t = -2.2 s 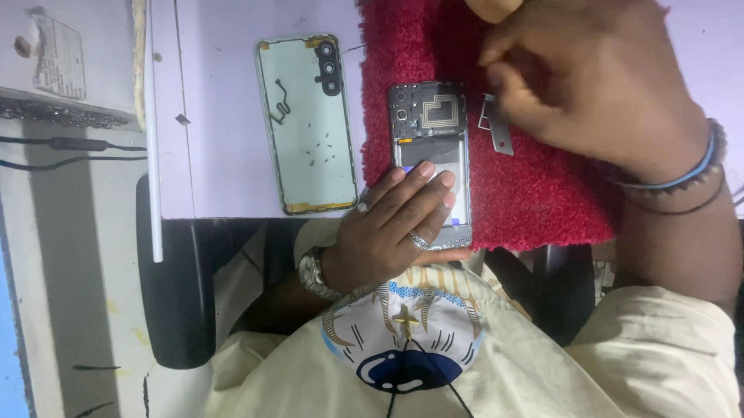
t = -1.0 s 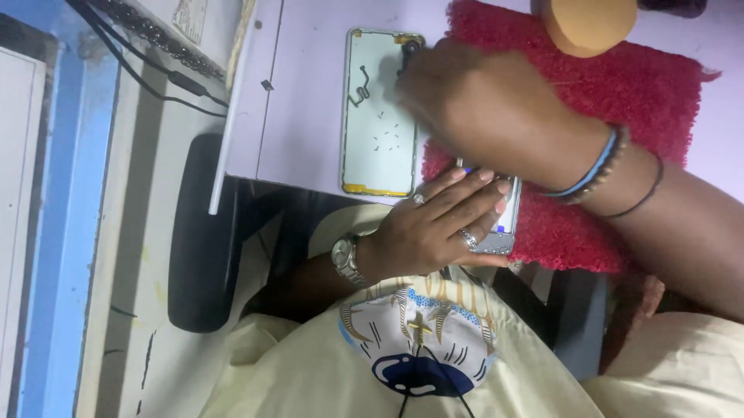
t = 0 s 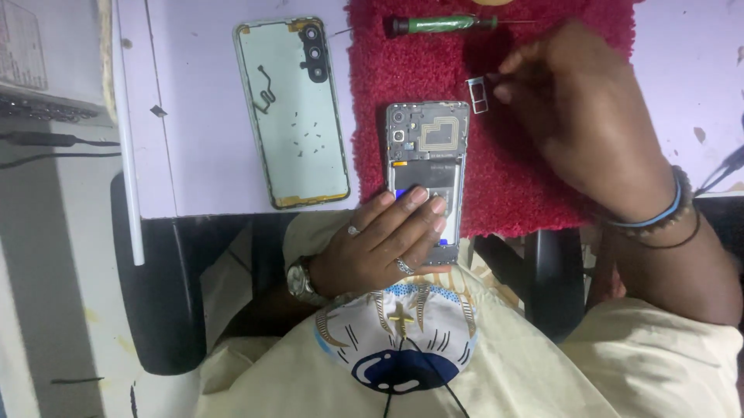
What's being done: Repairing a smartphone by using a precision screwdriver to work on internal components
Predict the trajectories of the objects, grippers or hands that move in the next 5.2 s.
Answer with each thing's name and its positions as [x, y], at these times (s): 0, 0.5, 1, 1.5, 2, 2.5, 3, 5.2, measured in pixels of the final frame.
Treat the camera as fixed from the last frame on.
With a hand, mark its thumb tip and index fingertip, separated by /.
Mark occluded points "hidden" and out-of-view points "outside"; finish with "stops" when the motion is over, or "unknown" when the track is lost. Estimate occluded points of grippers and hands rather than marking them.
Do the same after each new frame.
opened smartphone body: [425, 182] [432, 193] [435, 194] [433, 196] [438, 196] [439, 194] [437, 195] [422, 147]
flat metal pry tool: [495, 79] [468, 107] [469, 116] [466, 117] [464, 119] [468, 117] [469, 120] hidden
black motherboard cover with antenna coil: [429, 136] [440, 154] [443, 159] [439, 163] [445, 164] [446, 159] [447, 163] hidden
left hand: [456, 272]/[445, 221] [450, 268]/[447, 233] [449, 270]/[447, 235] [450, 270]/[447, 235] [447, 271]/[448, 233] [449, 269]/[448, 234] [450, 267]/[450, 234] [474, 283]/[447, 176]
right hand: [503, 92]/[505, 73] [485, 103]/[478, 94] [497, 105]/[478, 112] [482, 131]/[461, 124] [477, 104]/[465, 113] [475, 104]/[468, 110] [476, 107]/[464, 118] unknown

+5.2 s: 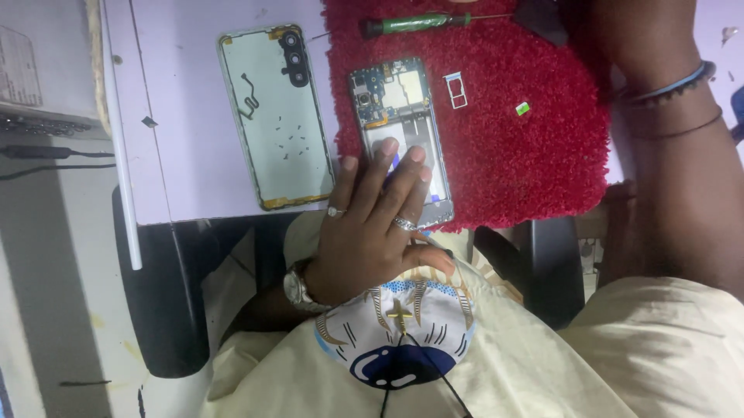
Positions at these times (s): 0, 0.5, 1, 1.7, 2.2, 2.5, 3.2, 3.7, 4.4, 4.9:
opened smartphone body: [401, 142] [395, 123] [396, 125] [394, 117] stops
green precision screwdriver: [421, 22] [421, 22] [469, 76] [549, 165] [539, 172] [541, 173] [527, 206] [510, 200] [506, 204] [501, 190]
left hand: [459, 274]/[428, 170] [422, 303]/[423, 296] [430, 238]/[410, 211] [420, 190]/[420, 198] [424, 201]/[419, 199] stops

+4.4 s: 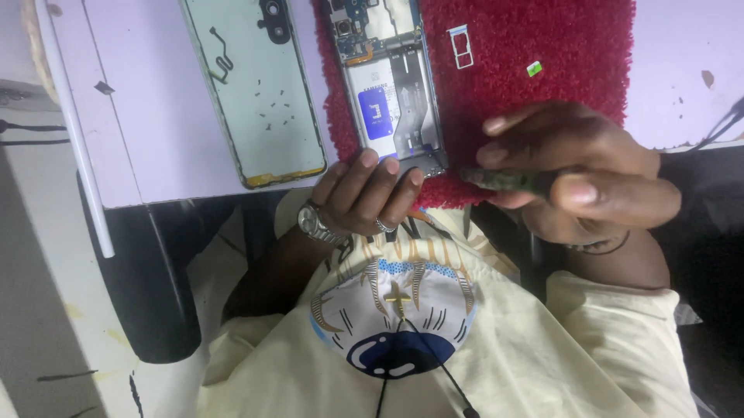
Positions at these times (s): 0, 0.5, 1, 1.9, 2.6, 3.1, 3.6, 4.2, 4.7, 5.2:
green precision screwdriver: [517, 181] [512, 164] [531, 154] [514, 186] [514, 197] [514, 164] [515, 182] [525, 190] [554, 140] [480, 171]
left hand: [417, 176]/[416, 174] [416, 177]/[414, 175] [416, 168]/[415, 173] [441, 231]/[414, 168] [439, 224]/[416, 166] [441, 222]/[412, 166] [436, 229]/[414, 168] [433, 227]/[411, 173] [434, 213]/[412, 170] [434, 207]/[410, 168]
right hand: [506, 189]/[584, 173] [470, 188]/[573, 164] [533, 187]/[610, 139] [506, 212]/[570, 191] [462, 226]/[574, 213] [494, 172]/[586, 153] [475, 198]/[572, 179] [480, 208]/[599, 193] [506, 154]/[648, 117] [460, 191]/[459, 152]

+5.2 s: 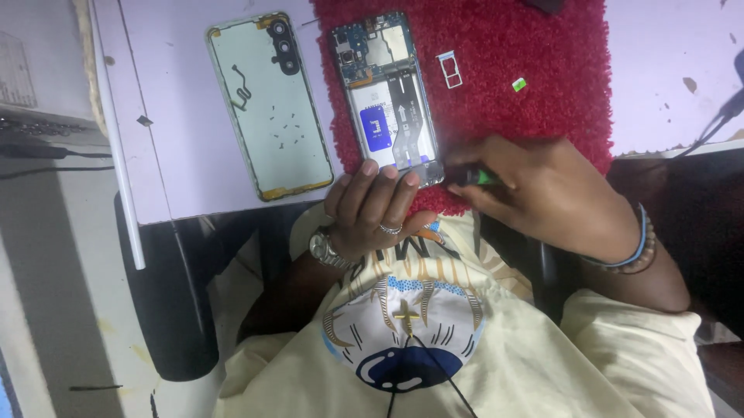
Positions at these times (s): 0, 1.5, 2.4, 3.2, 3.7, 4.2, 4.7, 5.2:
opened smartphone body: [387, 102] [393, 141] [391, 107] stops
green precision screwdriver: [477, 176] [327, 110] [501, 122] [495, 151] [482, 157] [495, 136] [476, 140] [474, 146]
left hand: [437, 214]/[411, 178] [433, 218]/[412, 179] [435, 220]/[416, 188] [435, 220]/[415, 187] [432, 217]/[413, 186] [437, 212]/[388, 214] [432, 217]/[410, 185] [433, 217]/[410, 184]
right hand: [459, 195]/[455, 160] [312, 122]/[288, 100] [477, 135]/[580, 88] [474, 177]/[486, 136] [487, 176]/[550, 145] [488, 148]/[547, 117] [478, 185]/[542, 115] [477, 161]/[544, 115]

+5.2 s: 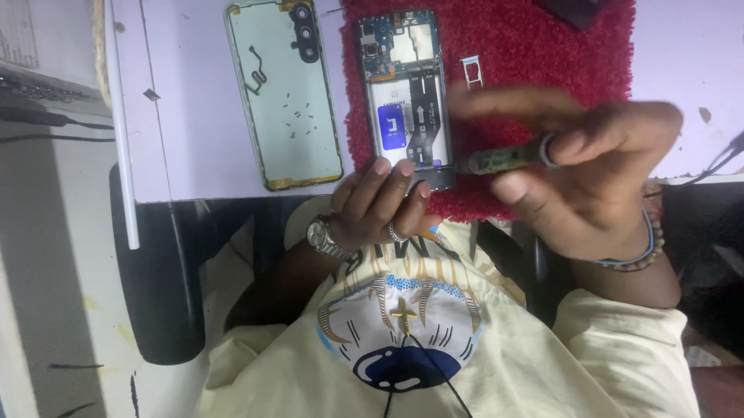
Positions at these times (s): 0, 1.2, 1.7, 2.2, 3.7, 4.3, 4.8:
green precision screwdriver: [502, 159] [538, 175] [527, 191] [588, 190] [504, 163] [505, 153] [477, 193]
left hand: [441, 223]/[422, 188] [446, 222]/[427, 189] [442, 221]/[425, 189] [445, 220]/[427, 189] [423, 200]/[419, 204] stops
right hand: [502, 174]/[583, 135] [548, 190]/[608, 175] [518, 210]/[572, 201] [557, 176]/[641, 174] [490, 161]/[578, 109] [487, 169]/[475, 144] [446, 221]/[542, 196]

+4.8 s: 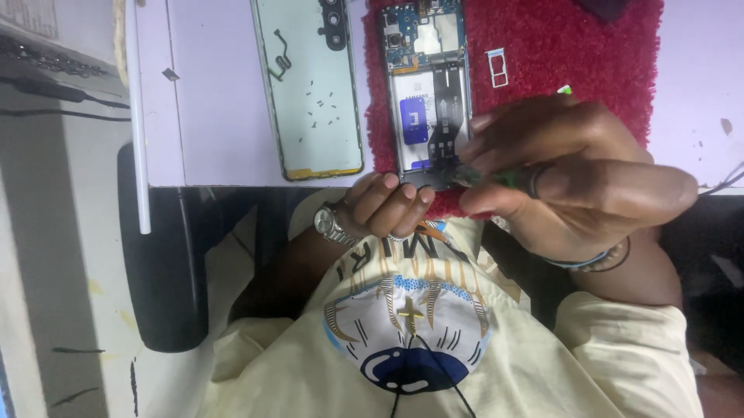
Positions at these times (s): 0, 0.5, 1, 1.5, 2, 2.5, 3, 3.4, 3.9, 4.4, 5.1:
green precision screwdriver: [502, 178] [506, 173] [479, 163] [471, 180] [499, 146] [493, 145] [487, 146] [495, 151] [472, 168] [518, 163] [424, 169]
left hand: [431, 196]/[426, 196] [431, 193]/[426, 193] [431, 194]/[426, 195] [432, 196]/[425, 193] [420, 191]/[426, 191] [403, 195]/[427, 192] [407, 194]/[427, 193] [403, 192]/[427, 191] [431, 195]/[425, 193] [407, 193]/[430, 191] [439, 213]/[427, 206]
right hand: [467, 208]/[574, 179] [491, 194]/[572, 165] [487, 186]/[548, 162] [462, 202]/[529, 191] [519, 157]/[577, 129] [498, 158]/[574, 123] [490, 171]/[555, 135] [505, 161]/[572, 136] [445, 207]/[527, 176] [490, 163]/[523, 142] [432, 177]/[427, 163]

